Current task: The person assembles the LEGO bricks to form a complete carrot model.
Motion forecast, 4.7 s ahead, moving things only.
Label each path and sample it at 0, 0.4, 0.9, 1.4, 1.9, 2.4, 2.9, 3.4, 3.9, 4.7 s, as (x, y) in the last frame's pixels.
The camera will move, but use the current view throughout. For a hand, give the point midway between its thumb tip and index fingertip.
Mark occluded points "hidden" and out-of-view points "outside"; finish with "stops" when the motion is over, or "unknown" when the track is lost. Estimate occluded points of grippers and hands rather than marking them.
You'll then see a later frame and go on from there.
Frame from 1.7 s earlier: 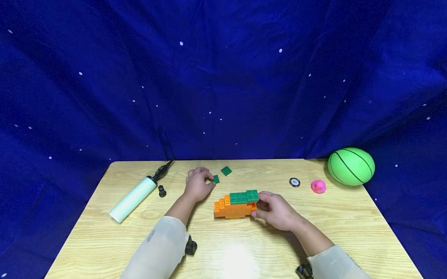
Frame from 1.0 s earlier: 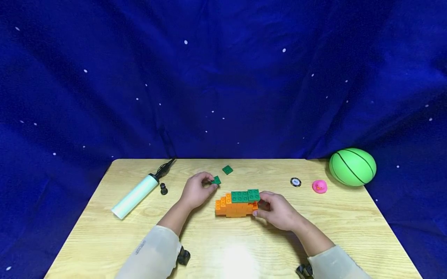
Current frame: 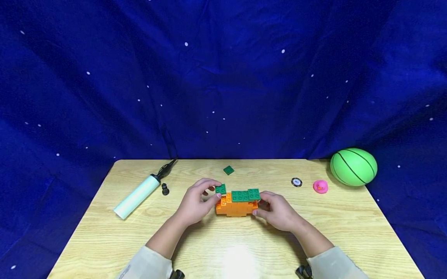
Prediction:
left hand: (225, 188) (228, 192) (229, 194) (230, 194) (230, 195) (231, 195) (227, 188) (220, 176) (224, 173) (227, 172)

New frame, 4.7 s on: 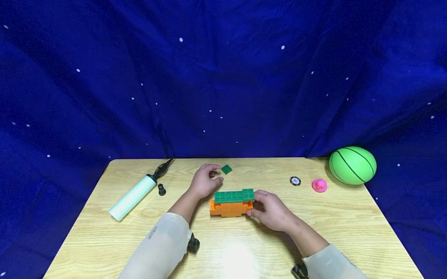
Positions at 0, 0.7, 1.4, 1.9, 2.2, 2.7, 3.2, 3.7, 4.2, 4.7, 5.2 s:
small green LEGO brick: (226, 169) (226, 169) (224, 174) (223, 179) (220, 180) (218, 182) (214, 186) (210, 188) (206, 187) (211, 195) (212, 197)
left hand: (225, 171) (229, 170) (227, 176) (226, 178) (224, 178) (223, 179) (219, 184) (216, 186) (213, 184) (218, 191) (219, 194)

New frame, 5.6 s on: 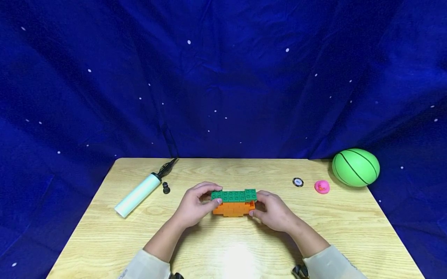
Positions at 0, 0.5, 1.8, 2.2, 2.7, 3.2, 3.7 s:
small green LEGO brick: (223, 197) (223, 197) (224, 196) (225, 192) (224, 184) stops
small green LEGO brick: (217, 195) (217, 195) (217, 194) (219, 189) (219, 180) stops
left hand: (225, 193) (225, 193) (219, 201) (220, 199) stops

